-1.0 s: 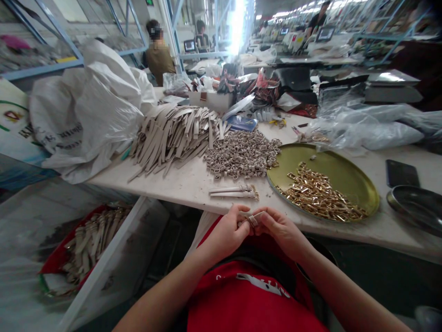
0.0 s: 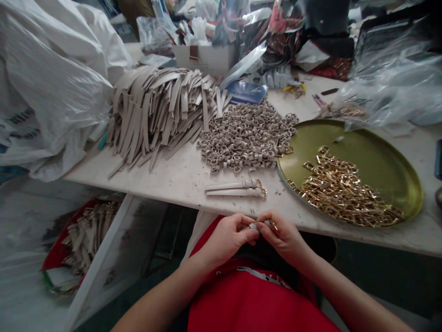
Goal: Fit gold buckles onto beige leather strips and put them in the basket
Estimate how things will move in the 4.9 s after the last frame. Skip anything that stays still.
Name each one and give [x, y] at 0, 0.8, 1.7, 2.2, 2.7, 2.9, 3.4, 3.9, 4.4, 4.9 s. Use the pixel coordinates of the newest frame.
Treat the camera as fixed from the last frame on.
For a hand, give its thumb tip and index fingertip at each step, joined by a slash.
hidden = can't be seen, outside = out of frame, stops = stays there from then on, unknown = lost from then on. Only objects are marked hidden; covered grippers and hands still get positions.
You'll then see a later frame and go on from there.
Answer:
beige leather strip with gold buckle: [251, 226] [260, 254] [118, 205] [76, 230] hidden hidden hidden hidden hidden hidden
bunch of buckled beige straps: [235, 189] [235, 189] [124, 200] [83, 230] hidden hidden hidden hidden hidden hidden
beige leather strip: hidden hidden hidden hidden [144, 136] [124, 129] [225, 265] [229, 244] [245, 207] [262, 233]
small beige leather loop: hidden hidden hidden hidden hidden hidden [249, 167] [247, 190] [252, 203] [271, 232]
left hand: [260, 233]/[257, 229] [270, 260]/[261, 270] [116, 211]/[119, 204] [80, 218]/[73, 216] [144, 143]/[141, 143] [127, 137]/[125, 138] [230, 218]/[227, 215] [240, 212]/[241, 211] [242, 210]/[240, 220] [257, 240]/[254, 253]
right hand: [256, 224]/[257, 226] [266, 254]/[249, 240] unknown

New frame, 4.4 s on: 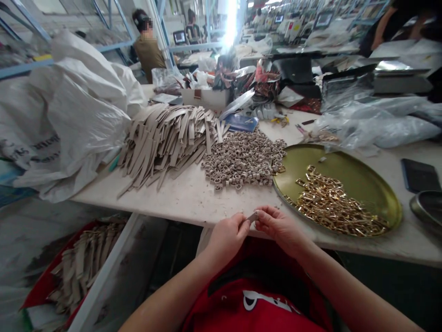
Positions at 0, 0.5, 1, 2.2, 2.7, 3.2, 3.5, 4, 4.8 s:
beige leather strip: [250, 219] [268, 242] [270, 251] hidden hidden hidden [255, 225] [280, 215] [276, 243]
small beige leather loop: [256, 216] [276, 240] [277, 244] hidden hidden hidden [252, 230] hidden hidden
gold buckle: hidden hidden hidden [282, 178] [275, 202] [264, 235] [277, 224] [288, 226] [267, 241]
left hand: [248, 222]/[247, 233] [265, 249]/[263, 263] [270, 257]/[272, 254] unknown
right hand: [257, 213]/[257, 214] [278, 237]/[273, 239] [278, 247]/[272, 242] [282, 190]/[283, 188] unknown

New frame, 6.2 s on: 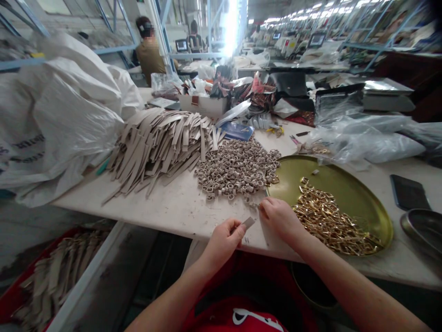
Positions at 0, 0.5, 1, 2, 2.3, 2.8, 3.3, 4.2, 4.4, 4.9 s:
beige leather strip: [246, 225] [250, 233] [258, 273] [245, 249] [254, 247] [255, 263] [257, 289] [250, 259] [247, 250] [248, 247]
gold buckle: hidden hidden hidden [258, 240] [268, 235] [270, 248] [274, 273] hidden hidden hidden
small beige leather loop: [258, 206] [260, 225] [262, 262] [256, 248] [254, 247] [256, 257] [260, 283] [253, 256] [249, 247] [250, 245]
left hand: [246, 226]/[243, 236] [249, 234]/[249, 240] [259, 270]/[257, 284] [255, 250]/[248, 250] [259, 256]/[255, 249] [259, 271]/[257, 267] [262, 297]/[255, 287] [256, 265]/[253, 267] [249, 255]/[244, 270] [251, 253]/[245, 266]
right hand: [263, 208]/[262, 211] [262, 225]/[259, 228] [269, 266]/[267, 258] [257, 245]/[259, 252] [256, 242]/[265, 239] [259, 263]/[262, 250] [264, 276]/[266, 271] [260, 253]/[256, 253] [259, 247]/[254, 247] [259, 249]/[255, 249]

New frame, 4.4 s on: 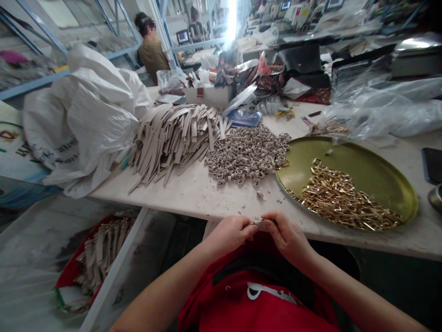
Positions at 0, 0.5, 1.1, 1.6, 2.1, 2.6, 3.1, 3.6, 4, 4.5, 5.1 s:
beige leather strip: [255, 223] [256, 222] [247, 211] [234, 206] stops
small beige leather loop: [258, 222] [259, 221] [250, 210] [248, 204] hidden hidden hidden hidden hidden hidden hidden
beige leather strip: hidden hidden hidden [193, 156] [243, 209] [228, 244] [229, 226] [211, 191] [207, 214] [211, 245] [239, 268]
small beige leather loop: hidden hidden hidden hidden hidden [258, 183] [253, 180] [249, 213] [256, 220] [262, 228] [272, 223]
left hand: [257, 228]/[254, 241] [259, 227]/[254, 239] [251, 214]/[247, 219] [193, 163]/[191, 163] [216, 209]/[219, 209] [243, 225]/[245, 223] [237, 214]/[243, 209] [206, 181]/[196, 172] [244, 214]/[242, 211] [255, 231]/[251, 237] [243, 230]/[254, 232]
right hand: [266, 221]/[262, 222] [266, 223]/[263, 224] [254, 207]/[251, 210] [253, 203]/[253, 199] [273, 202]/[266, 195] [258, 185]/[258, 188] [252, 182]/[255, 185] [252, 212]/[251, 207] [261, 221]/[259, 215] [265, 227]/[260, 220] [271, 219]/[266, 216]

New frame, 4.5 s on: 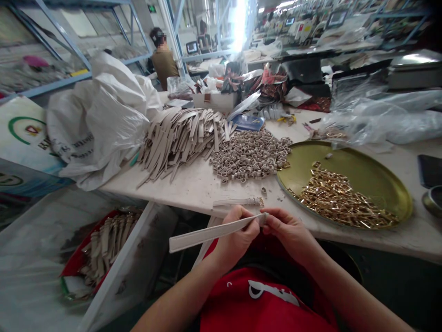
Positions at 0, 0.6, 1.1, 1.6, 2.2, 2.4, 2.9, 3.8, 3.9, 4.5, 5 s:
beige leather strip: [215, 231] [241, 254] [259, 213] [249, 201] [259, 203] [259, 202] [261, 206] [265, 213] [266, 213] [261, 213] [265, 222]
small beige leather loop: [262, 219] [272, 214] hidden hidden hidden hidden hidden hidden hidden hidden hidden
gold buckle: hidden hidden hidden hidden [289, 188] [289, 182] [268, 211] [261, 214] [258, 215] [253, 214] hidden
left hand: [256, 219]/[252, 224] [245, 218]/[255, 222] [258, 211]/[256, 207] [252, 201]/[249, 212] [261, 205]/[258, 216] [261, 207]/[260, 215] unknown
right hand: [265, 217]/[261, 212] [271, 210]/[267, 209] [252, 216]/[249, 213] [323, 183]/[325, 181] [291, 189]/[293, 191] [287, 184]/[287, 184] [270, 216]/[266, 203] [265, 213]/[265, 212] [263, 215]/[263, 216] [258, 214]/[261, 220] [269, 220]/[268, 230]

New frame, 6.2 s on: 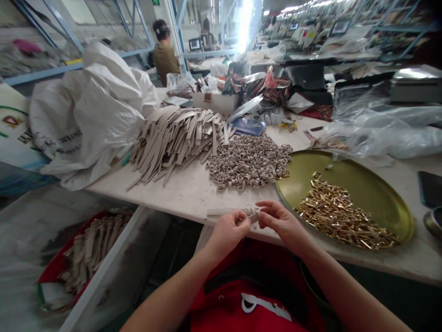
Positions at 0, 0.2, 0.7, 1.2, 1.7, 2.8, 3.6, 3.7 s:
beige leather strip: [249, 218] [250, 216] [250, 212] [249, 226] [253, 232] [255, 246] stops
gold buckle: hidden hidden hidden [256, 221] [255, 229] [274, 243] [280, 242] [281, 244]
small beige leather loop: [258, 210] [256, 212] [258, 209] [255, 227] [258, 234] [259, 246] stops
left hand: [250, 222]/[247, 229] [248, 220]/[246, 227] [246, 215]/[243, 222] [252, 226]/[251, 234] [253, 238]/[251, 228] [263, 250]/[262, 246] [262, 248]/[262, 256] [263, 252]/[259, 264]
right hand: [259, 214]/[257, 211] [257, 213]/[255, 212] [258, 209]/[258, 205] [259, 224]/[255, 220] [267, 232]/[256, 231] [260, 245]/[262, 247] [267, 239]/[260, 237] [268, 242]/[261, 238]

